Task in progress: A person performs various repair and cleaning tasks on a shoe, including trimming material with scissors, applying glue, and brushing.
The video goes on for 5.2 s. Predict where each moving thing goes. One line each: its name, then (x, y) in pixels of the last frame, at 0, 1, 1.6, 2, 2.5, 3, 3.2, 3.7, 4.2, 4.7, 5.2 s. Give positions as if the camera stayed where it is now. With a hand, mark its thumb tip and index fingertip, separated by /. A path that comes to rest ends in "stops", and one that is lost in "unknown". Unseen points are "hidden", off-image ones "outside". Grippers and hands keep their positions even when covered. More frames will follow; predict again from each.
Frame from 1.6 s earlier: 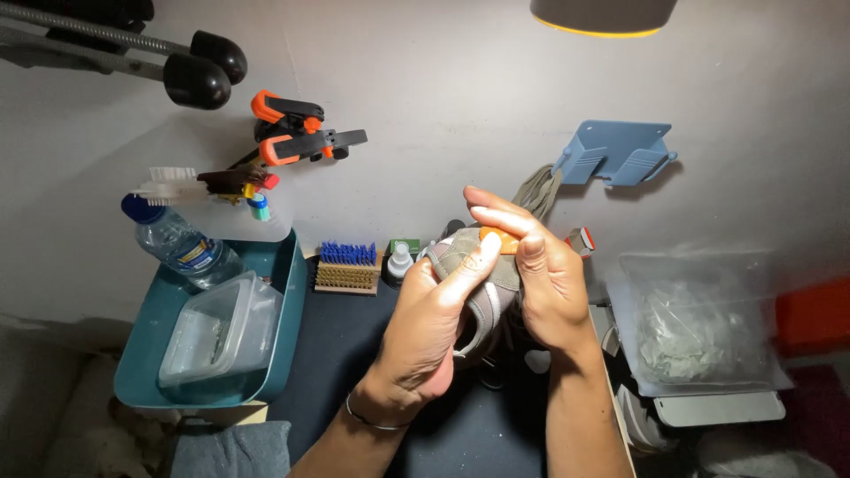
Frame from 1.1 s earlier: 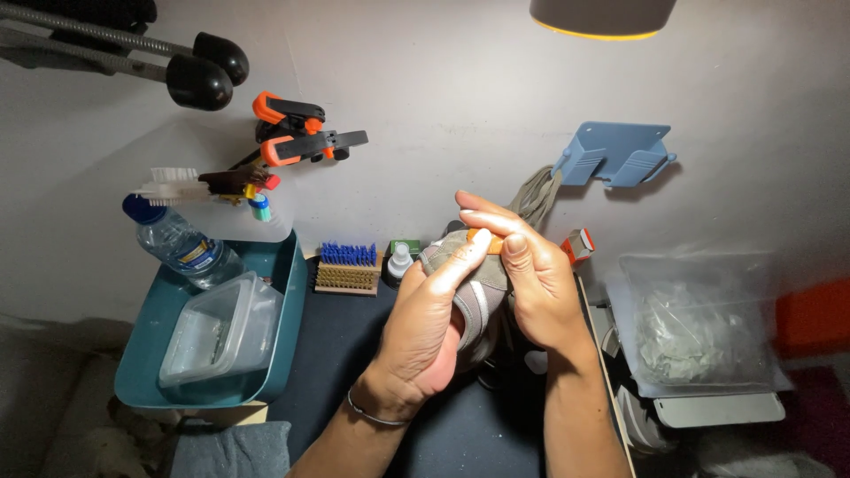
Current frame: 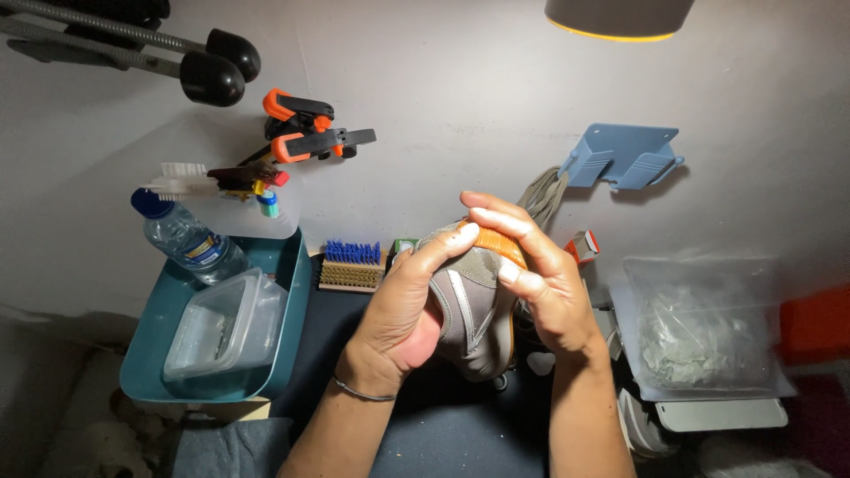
grey sneaker with orange sole: (474, 300) (471, 296) (469, 294) (467, 293) (462, 301) (462, 309) (456, 314) (452, 322) (445, 329) (442, 351) (458, 381)
left hand: (472, 229)/(483, 225) (472, 230)/(481, 227) (474, 230)/(480, 228) (476, 231)/(479, 229) (464, 225)/(478, 229) (469, 283)/(484, 256) (481, 281)/(489, 260) (480, 278)/(486, 274) (472, 277)/(480, 272) (475, 286)/(463, 302) (482, 313)/(466, 327)
right hand: (500, 267)/(472, 218) (501, 277)/(470, 220) (500, 278)/(472, 220) (498, 279)/(472, 220) (495, 275)/(470, 215) (498, 267)/(490, 214) (499, 265)/(490, 213) (498, 268)/(483, 213) (516, 259)/(497, 204) (524, 295)/(513, 315) (464, 369)/(462, 364)

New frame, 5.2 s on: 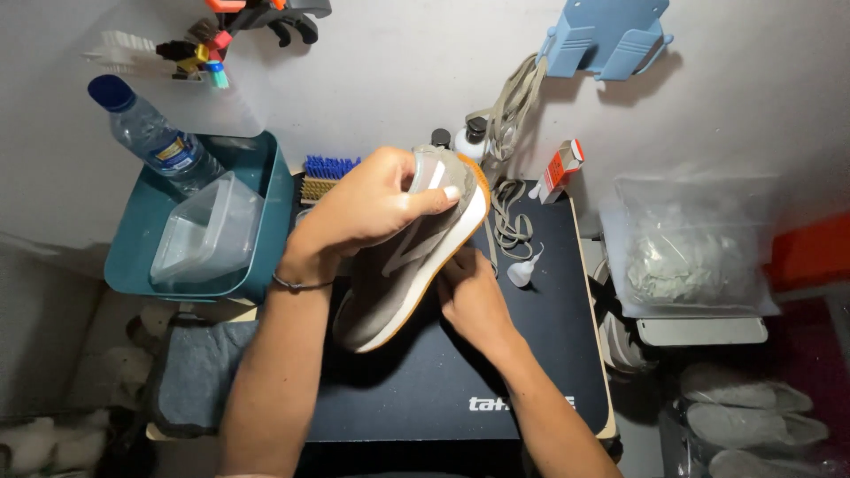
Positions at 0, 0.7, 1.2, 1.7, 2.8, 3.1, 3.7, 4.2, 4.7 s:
grey sneaker with orange sole: (412, 255) (358, 372) (358, 374) (349, 357) (335, 363) (335, 363) (335, 363) (335, 363) (343, 361)
small grey-handled scissors: (448, 254) (442, 269) (433, 269) (433, 262) (411, 238) (402, 224) (388, 234) (388, 234) (385, 258)
left hand: (443, 199)/(427, 214) (395, 303)/(387, 317) (387, 299)/(385, 314) (361, 257)/(353, 278) (382, 270)/(384, 271) (388, 261)/(393, 264) (362, 245)/(371, 257) (328, 224)/(335, 249) (385, 313)/(367, 278)
right hand: (439, 275)/(438, 272) (437, 270)/(442, 268) (436, 275)/(437, 263) (440, 265)/(441, 256) (436, 231)/(440, 223) (430, 224)/(432, 221) (410, 225)/(415, 212) (399, 241)/(402, 246) (392, 275)/(390, 278)

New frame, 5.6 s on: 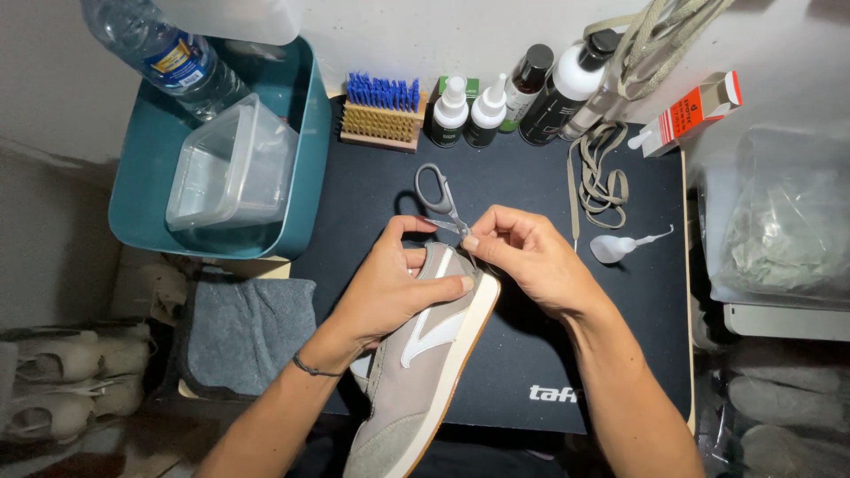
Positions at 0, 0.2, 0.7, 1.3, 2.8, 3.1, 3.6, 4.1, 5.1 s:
left hand: (468, 287)/(434, 238) (464, 280)/(436, 230) (454, 271)/(436, 227) (458, 271)/(441, 231) (457, 272)/(440, 225) (456, 273)/(440, 226) (457, 274)/(441, 229) (457, 275)/(441, 229) (461, 283)/(452, 255)
right hand: (465, 245)/(464, 247) (462, 241)/(462, 249) (460, 240)/(465, 249) (461, 237)/(470, 252) (460, 246)/(467, 257) (462, 245)/(467, 257) (464, 245)/(469, 259) (466, 242)/(468, 259) (475, 220)/(475, 238)

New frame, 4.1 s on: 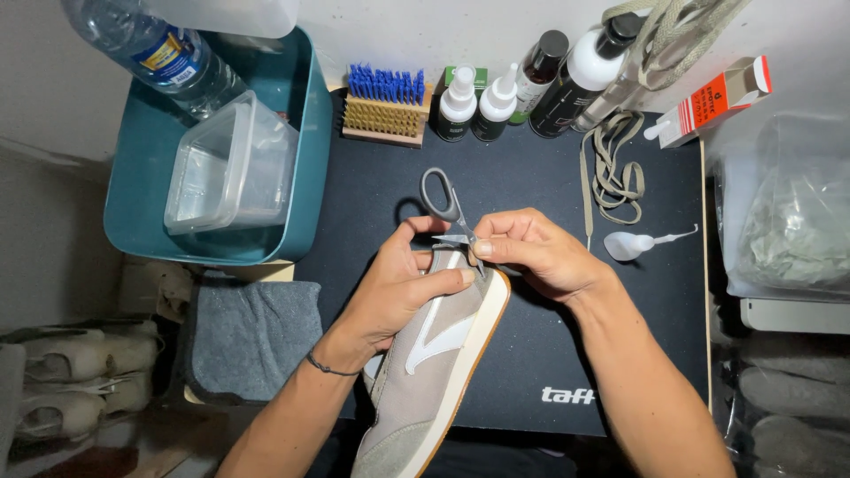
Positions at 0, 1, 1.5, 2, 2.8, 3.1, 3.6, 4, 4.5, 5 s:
grey sneaker with orange sole: (425, 358) (425, 363) (422, 363) (419, 360) (422, 360) (422, 362) (422, 362) (423, 379) (446, 351) (447, 306)
small grey-handled scissors: (469, 236) (481, 216) (498, 215) (503, 221) stops
left hand: (468, 280)/(449, 230) (471, 287)/(462, 257) (475, 282)/(462, 260) (468, 268)/(460, 258) (463, 270)/(466, 257) (463, 271)/(466, 258) (463, 270)/(466, 254) (464, 296)/(461, 270) (485, 272)/(455, 229) (492, 208)/(484, 174)
right hand: (476, 244)/(478, 262) (486, 221)/(486, 239) (505, 229)/(504, 247) (505, 236)/(521, 230) (486, 272)/(495, 283) (486, 261)/(500, 279) (491, 247)/(494, 247) (494, 241)/(512, 219) (548, 199)/(539, 187) (570, 187)/(560, 188)

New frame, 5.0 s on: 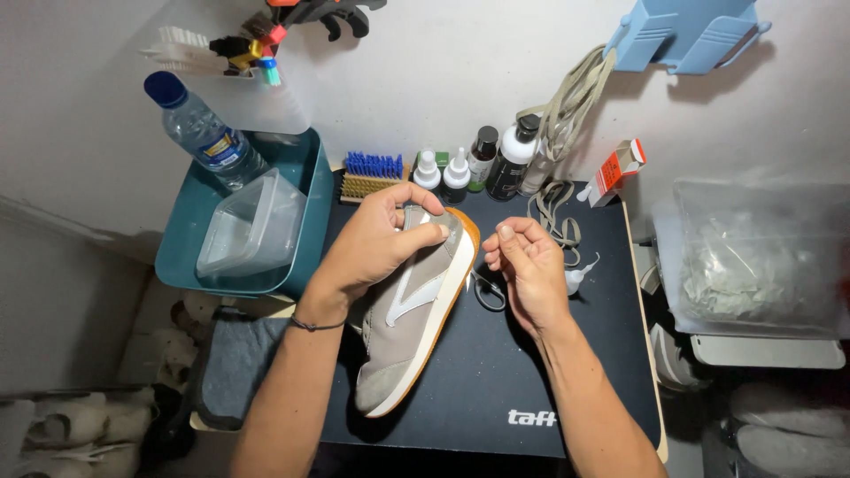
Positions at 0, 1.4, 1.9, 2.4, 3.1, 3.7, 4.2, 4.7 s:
grey sneaker with orange sole: (412, 309) (404, 302) (401, 301) (392, 300) stops
left hand: (440, 233)/(436, 214) (423, 227)/(429, 211) (428, 233)/(431, 212) (425, 234)/(425, 219) (410, 228)/(403, 219) (412, 214)/(408, 213) stops
right hand: (504, 225)/(499, 227) (489, 234)/(483, 228) (478, 242)/(482, 229) (489, 240)/(491, 227) (484, 234)/(481, 222) (486, 231)/(489, 219) (481, 233)/(487, 223) (480, 233)/(483, 225)

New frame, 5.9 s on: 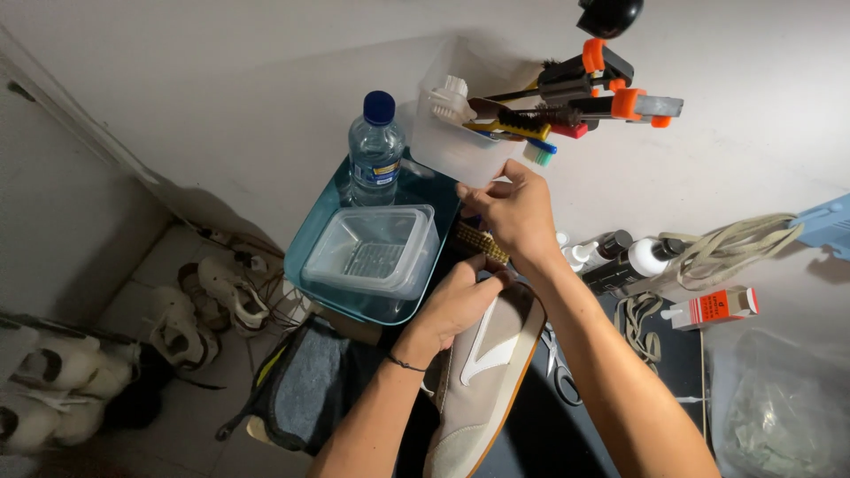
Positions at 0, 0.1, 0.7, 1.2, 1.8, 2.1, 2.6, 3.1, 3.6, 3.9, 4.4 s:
grey sneaker with orange sole: (486, 372) (483, 375) (495, 382) (527, 391) (571, 410) (584, 412) (586, 411) (574, 405) (562, 404) stops
left hand: (510, 274)/(510, 276) (511, 275)/(509, 277) (522, 282)/(524, 279) (556, 316)/(563, 299) (583, 297)/(586, 280) (604, 323)/(604, 301) (593, 355)/(616, 314) (603, 350)/(612, 330) (599, 336)/(599, 329) (597, 334)/(595, 332) (593, 335)/(590, 337)
right hand: (458, 193)/(475, 188) (454, 194)/(463, 186) (549, 257)/(536, 245) (581, 353)/(564, 293) (645, 352)/(587, 306) (641, 349)/(589, 311) (650, 360)/(614, 317) (614, 372)/(602, 334) (602, 369)/(600, 342) (601, 367)/(593, 341) (596, 369)/(590, 347)

